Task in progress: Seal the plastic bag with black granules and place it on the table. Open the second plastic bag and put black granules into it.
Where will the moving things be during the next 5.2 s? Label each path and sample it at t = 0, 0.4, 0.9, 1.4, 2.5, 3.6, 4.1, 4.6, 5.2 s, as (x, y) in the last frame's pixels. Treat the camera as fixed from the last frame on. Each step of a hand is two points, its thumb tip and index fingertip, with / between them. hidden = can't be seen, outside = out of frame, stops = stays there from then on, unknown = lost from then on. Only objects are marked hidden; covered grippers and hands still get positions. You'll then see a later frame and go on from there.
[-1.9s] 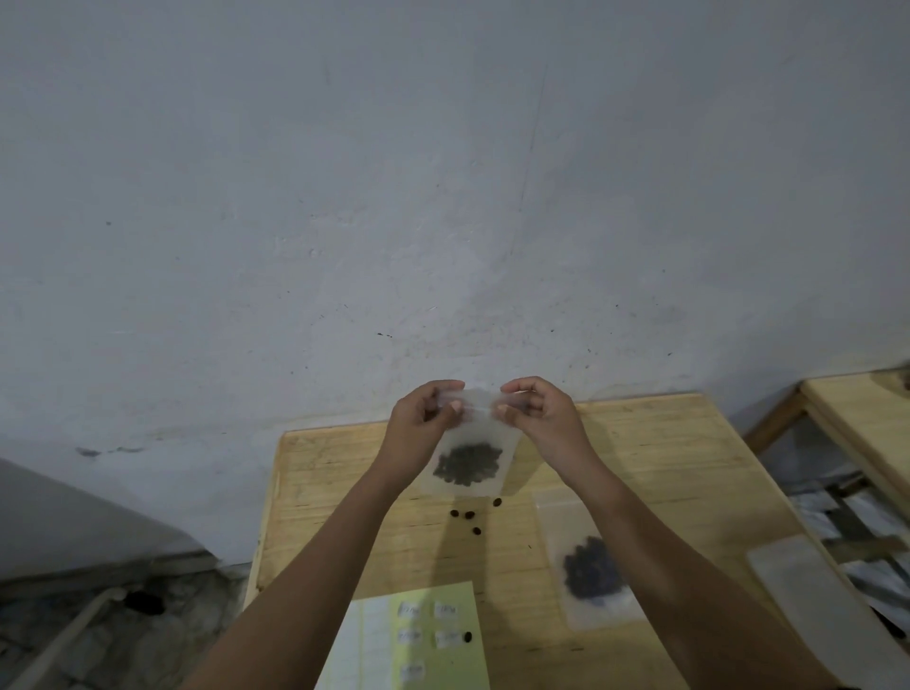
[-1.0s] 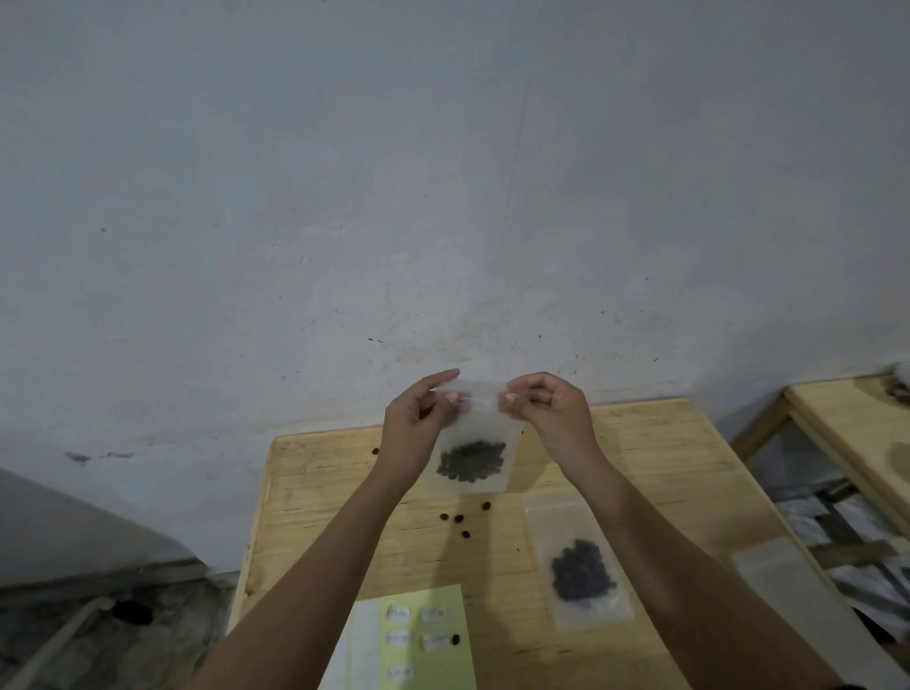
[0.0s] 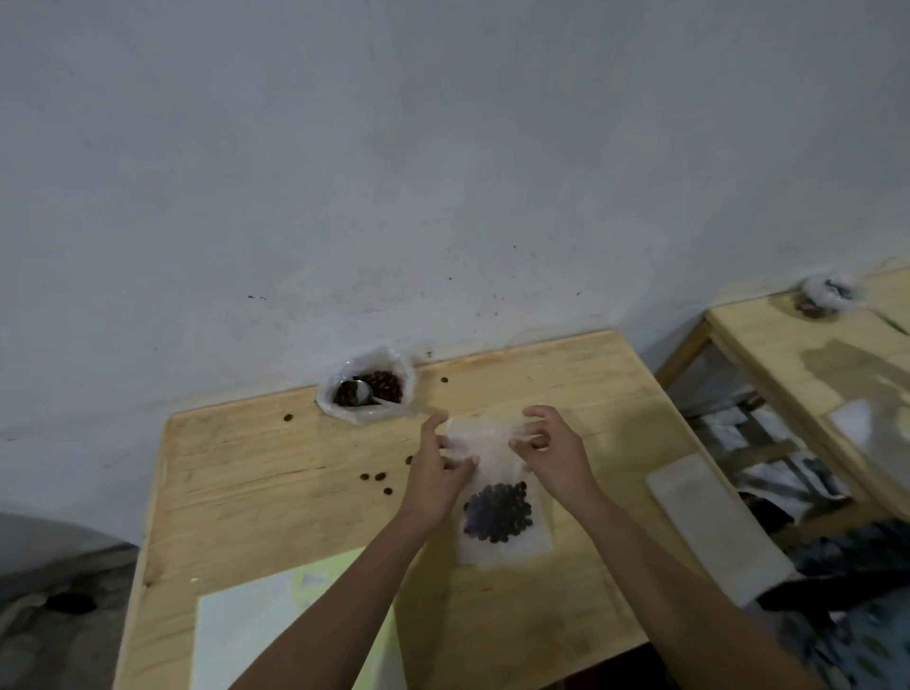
translucent zip bag: (718, 526) (718, 526) (718, 526) (692, 526) (721, 490) (481, 316) (446, 314) (446, 326) (459, 358)
left hand: (476, 456)/(449, 414) (486, 477)/(447, 435) (570, 435)/(550, 406) (690, 508)/(662, 464) (699, 444)/(694, 415) (498, 307)/(486, 277) (454, 312)/(448, 280) (446, 319)/(447, 295) (426, 328)/(430, 323)
right hand: (509, 440)/(520, 414) (515, 460)/(517, 426) (613, 441)/(609, 422) (709, 496)/(714, 483) (742, 436)/(733, 429) (482, 272)/(485, 273) (447, 278)/(444, 279) (446, 291)/(441, 284) (466, 327)/(451, 319)

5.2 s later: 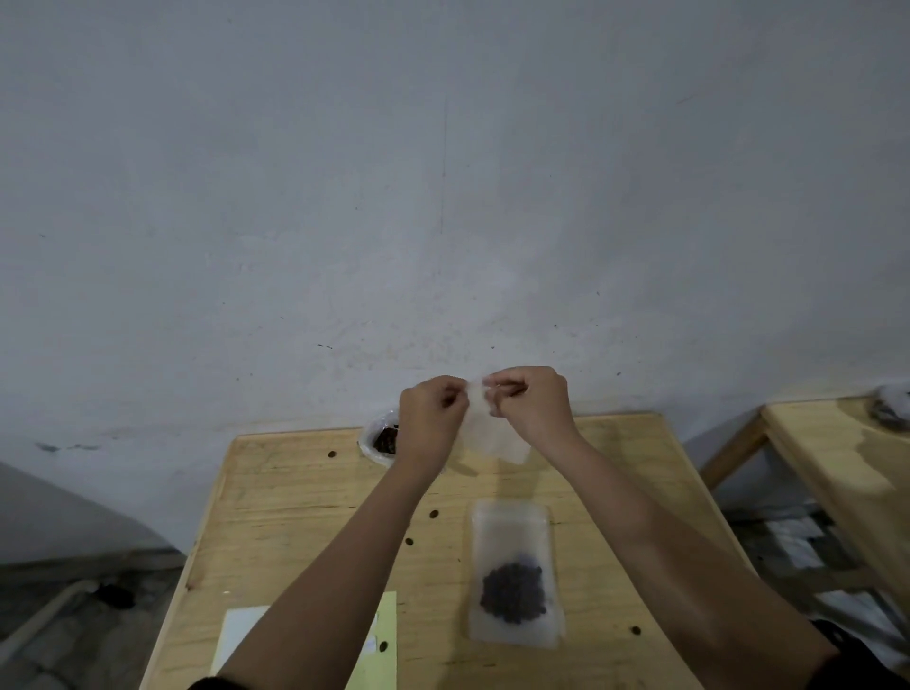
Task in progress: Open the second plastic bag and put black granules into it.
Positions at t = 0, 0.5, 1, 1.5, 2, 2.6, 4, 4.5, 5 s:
translucent zip bag: (489, 424) (479, 411) (441, 411) (396, 419) (320, 440) (321, 446) (352, 451) (334, 456) (374, 456)
metal spoon: (414, 454) (414, 454) (414, 454) (414, 454) (414, 454) (438, 421) (438, 433) (435, 444) (437, 435)
left hand: (462, 393)/(467, 388) (519, 451)/(475, 346) (484, 435)/(449, 357) (448, 450)/(423, 366) (360, 456)/(335, 393) (353, 464)/(335, 407) (377, 471)/(363, 414) (362, 474)/(347, 418) (403, 477)/(388, 420)
right hand: (498, 397)/(485, 387) (492, 377)/(481, 366) (472, 394)/(457, 396) (410, 417)/(409, 399) (423, 448)/(442, 435) (448, 402)/(443, 403) (451, 425)/(445, 419) (466, 438)/(458, 435) (477, 414)/(466, 414)

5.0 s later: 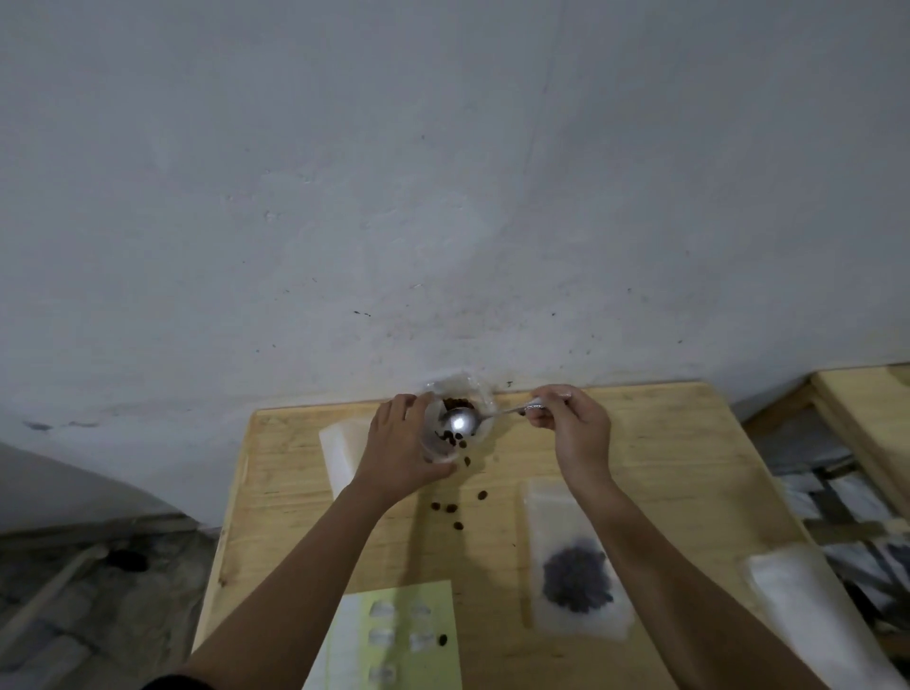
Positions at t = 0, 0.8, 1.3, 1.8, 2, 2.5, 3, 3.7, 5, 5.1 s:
translucent zip bag: (424, 438) (371, 453) (407, 445) (389, 446) (381, 448) (409, 443) (441, 448) (453, 430) (487, 451) (489, 454)
metal spoon: (492, 414) (463, 426) (472, 423) (480, 425) (460, 435) hidden hidden hidden hidden hidden
left hand: (460, 463)/(433, 396) (401, 475)/(375, 409) (438, 469)/(412, 406) (421, 467)/(390, 403) (419, 467)/(384, 400) (446, 436)/(406, 367) (426, 382)/(433, 348) (440, 375)/(436, 358) (463, 401)/(461, 359) (464, 402)/(466, 365)
right hand: (544, 392)/(534, 393) (500, 424)/(495, 424) (519, 407)/(511, 406) (515, 424)/(503, 424) (487, 437)/(473, 437) (496, 423)/(481, 411) (457, 389)/(459, 364) (481, 376)/(488, 375) (513, 403)/(518, 390) (517, 405)/(522, 393)

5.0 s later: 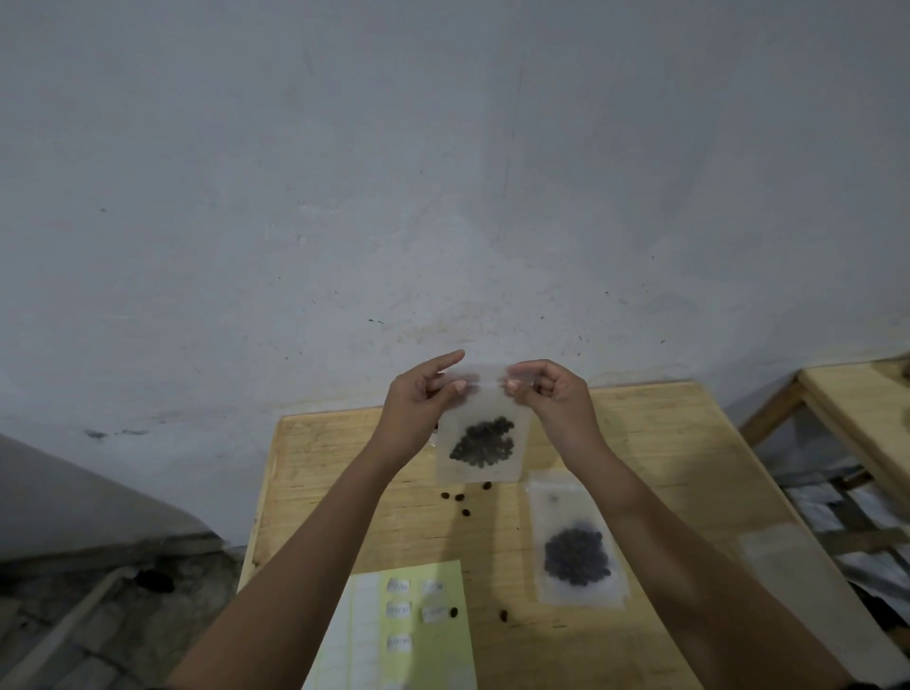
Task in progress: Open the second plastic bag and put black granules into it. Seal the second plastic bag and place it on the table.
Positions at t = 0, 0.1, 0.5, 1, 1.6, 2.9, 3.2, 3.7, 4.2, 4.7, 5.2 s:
translucent zip bag: (483, 424) (485, 426) (509, 434) (510, 436) (570, 457) (570, 535) stops
translucent zip bag: (813, 598) (813, 598) (813, 598) (813, 598) (813, 598) (813, 598) (773, 601) (777, 607) (803, 575) (685, 433) (604, 382)
left hand: (462, 383)/(460, 350) (463, 384)/(464, 355) (491, 397)/(483, 366) (508, 396)/(501, 374) (557, 435)/(540, 387) (680, 492)/(662, 458) (784, 587)/(752, 525) (781, 582)/(762, 525) (799, 509)/(796, 478) (698, 399)/(704, 382) (637, 384)/(624, 346)
right hand: (505, 384)/(508, 372) (508, 385)/(511, 374) (508, 390)/(520, 378) (519, 395)/(537, 387) (601, 412)/(609, 400) (728, 510)/(729, 496) (814, 588)/(825, 575) (829, 562)/(838, 569) (858, 519)/(847, 515) (716, 401)/(718, 392) (629, 348)/(631, 344)

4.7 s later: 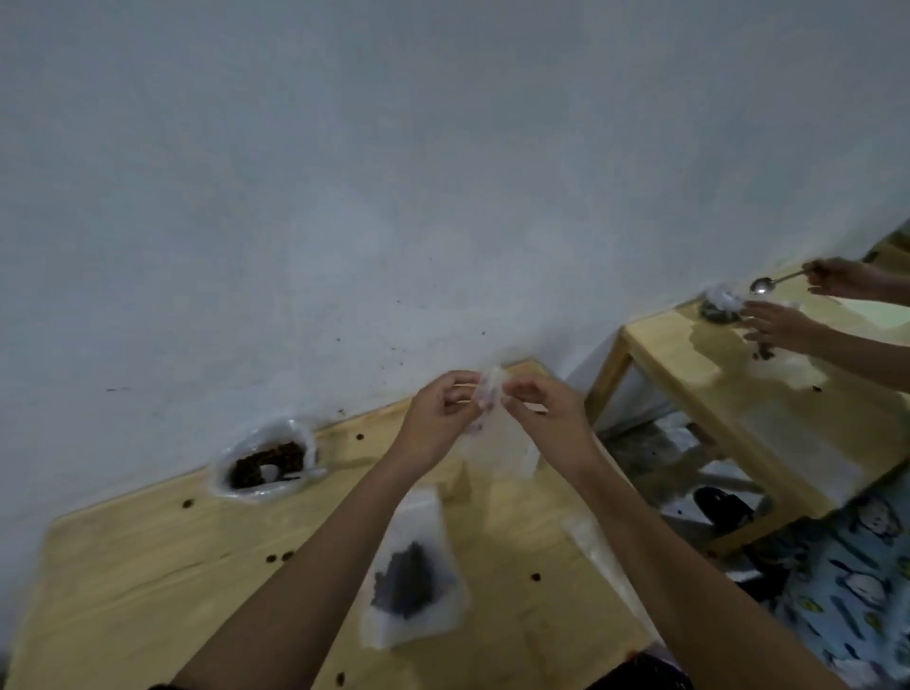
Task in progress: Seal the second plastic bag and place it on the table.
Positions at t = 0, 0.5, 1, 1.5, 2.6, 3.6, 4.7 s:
translucent zip bag: (496, 430) (371, 416) (328, 420) (302, 432) (284, 465) (240, 468) (185, 558)
left hand: (484, 402)/(486, 384) (387, 416)/(377, 374) (337, 418)/(329, 381) (296, 416)/(296, 404) (245, 432)/(254, 418) (288, 496)/(249, 389) (234, 534)/(221, 472)
right hand: (504, 398)/(504, 390) (375, 377)/(376, 373) (332, 375)/(326, 378) (304, 410)/(292, 394) (309, 432)/(294, 414) (274, 436)/(260, 443) (286, 448)/(284, 448)

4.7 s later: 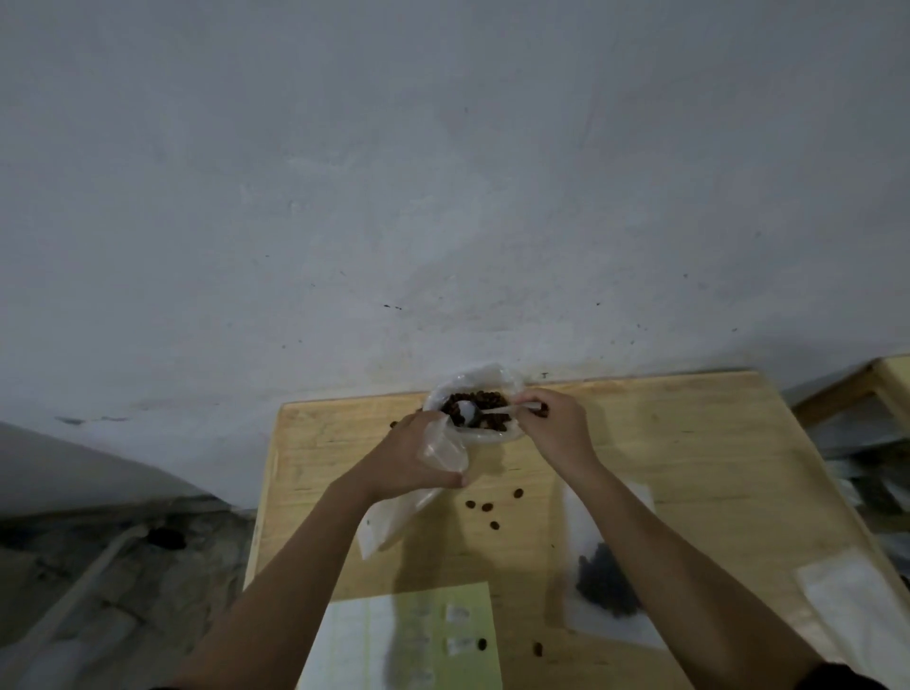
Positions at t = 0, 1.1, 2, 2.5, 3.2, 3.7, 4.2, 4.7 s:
translucent zip bag: (415, 484) (423, 490) (432, 504) (427, 504) (435, 511) (428, 510) stops
metal spoon: (495, 410) (527, 414) (525, 431) (540, 424) (525, 430) (534, 430) (534, 435) (505, 435)
left hand: (469, 478)/(446, 408) (481, 479)/(446, 404) (495, 497)/(457, 412) (490, 491)/(451, 408) (500, 503)/(461, 418) (492, 489)/(448, 413) (500, 486)/(454, 408) (488, 482)/(446, 409)
right hand: (516, 404)/(510, 402) (577, 401)/(561, 406) (562, 425)/(545, 423) (599, 413)/(582, 417) (569, 424)/(552, 422) (585, 423)/(574, 426) (589, 419)/(573, 421) (533, 447)/(526, 439)

